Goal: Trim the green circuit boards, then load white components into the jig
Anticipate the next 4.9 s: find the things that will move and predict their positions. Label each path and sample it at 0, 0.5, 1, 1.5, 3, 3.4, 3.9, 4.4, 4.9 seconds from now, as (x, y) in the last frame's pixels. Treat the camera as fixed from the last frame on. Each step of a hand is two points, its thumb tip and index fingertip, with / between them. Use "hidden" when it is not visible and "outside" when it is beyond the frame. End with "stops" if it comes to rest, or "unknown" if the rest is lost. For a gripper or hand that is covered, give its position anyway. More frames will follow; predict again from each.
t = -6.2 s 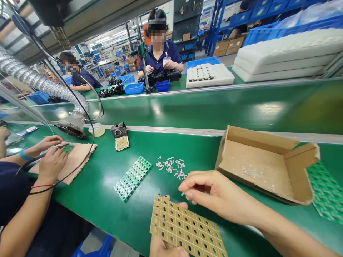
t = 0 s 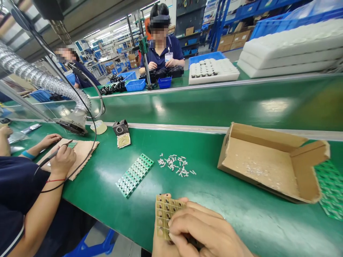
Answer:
right hand: (183, 226)/(177, 242) (178, 224)/(175, 240) (184, 206)/(182, 219) (194, 169)/(192, 174) (193, 185)/(190, 190) (191, 184)/(188, 187) (193, 178)/(193, 183) (190, 183)/(185, 188) (183, 189)/(181, 194)

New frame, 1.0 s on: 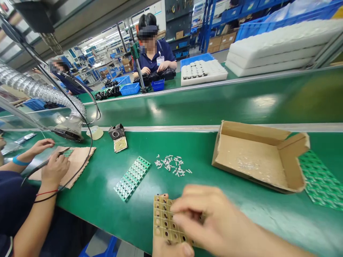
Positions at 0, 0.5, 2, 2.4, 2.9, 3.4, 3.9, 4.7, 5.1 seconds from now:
tan perforated jig board: hidden (186, 225) (184, 222) (186, 223) (185, 225) (182, 224) (181, 225) (185, 235) (185, 236)
small white component: hidden hidden hidden hidden hidden hidden (179, 187) (172, 204) (172, 204)
right hand: (179, 204)/(177, 217) (190, 169)/(188, 173) (189, 184)/(187, 189) (188, 183)/(185, 187) (189, 177)/(189, 182) (187, 183)/(182, 188) (178, 189)/(177, 193) (179, 202)/(179, 211) (178, 199)/(180, 211)

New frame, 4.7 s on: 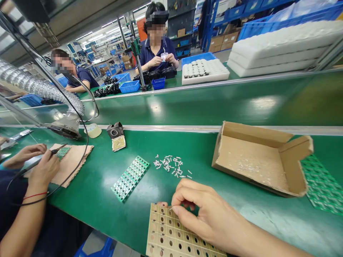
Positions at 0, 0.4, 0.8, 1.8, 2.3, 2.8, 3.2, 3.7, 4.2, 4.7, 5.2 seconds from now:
tan perforated jig board: (182, 236) (182, 238) (182, 238) (166, 230) (160, 220) (164, 226) (181, 223) (178, 223) (181, 227) (178, 229) (177, 231)
small white component: hidden hidden hidden hidden hidden hidden (181, 168) (180, 168) (176, 177) (168, 209) (167, 211)
left hand: (55, 157)/(51, 154) (60, 156)/(56, 167) (78, 151)/(88, 151) (95, 151)/(104, 149) (144, 205)/(149, 194) (149, 220)/(149, 197) (60, 146)/(52, 145) (53, 153)/(52, 149) (56, 155)/(50, 149) (48, 140)/(56, 139) (60, 152)/(53, 150)
right hand: (178, 205)/(178, 215) (177, 203)/(179, 215) (178, 204)/(178, 216) (170, 214)/(172, 225) (179, 175)/(174, 168) (182, 171)/(179, 171) (182, 165)/(181, 168) (181, 164)/(179, 169) (179, 178)/(177, 181) (175, 205)/(172, 215) (175, 207)/(174, 219)

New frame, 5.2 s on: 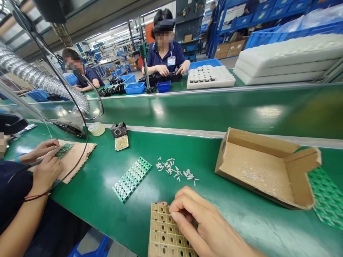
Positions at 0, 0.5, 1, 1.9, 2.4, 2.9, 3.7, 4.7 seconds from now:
left hand: (64, 147)/(58, 145) (57, 133)/(64, 135) (147, 201)/(150, 191) unknown

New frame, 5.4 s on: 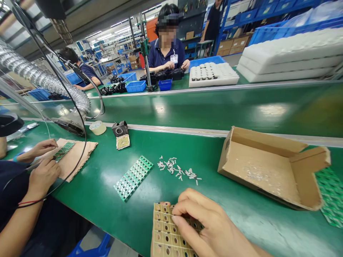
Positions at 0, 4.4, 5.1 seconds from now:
tan perforated jig board: (177, 236) hidden (185, 234)
small white component: hidden (190, 185) (175, 217)
right hand: (182, 213)/(178, 222) (193, 182)/(197, 186) (176, 218)/(182, 226)

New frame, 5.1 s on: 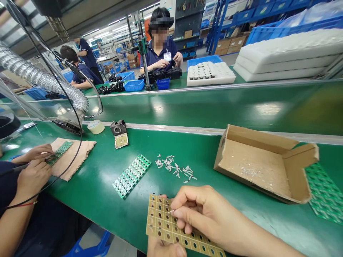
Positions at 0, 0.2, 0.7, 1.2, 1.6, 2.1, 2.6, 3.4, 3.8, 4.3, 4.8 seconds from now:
left hand: (172, 240)/(170, 208) (165, 215)/(168, 200) (184, 256)/(167, 203) (184, 254)/(168, 201) (165, 216)/(170, 203) (168, 216)/(170, 201) (173, 234)/(168, 204) (175, 219)/(178, 207) unknown
right hand: (172, 213)/(178, 220) (176, 212)/(178, 224) (177, 210)/(178, 223) (178, 210)/(179, 223) (177, 211)/(178, 225) (176, 214)/(176, 226) (176, 214)/(174, 226) (194, 176)/(192, 182) (194, 179)/(190, 186) (181, 219)/(167, 230) (179, 218)/(165, 221)

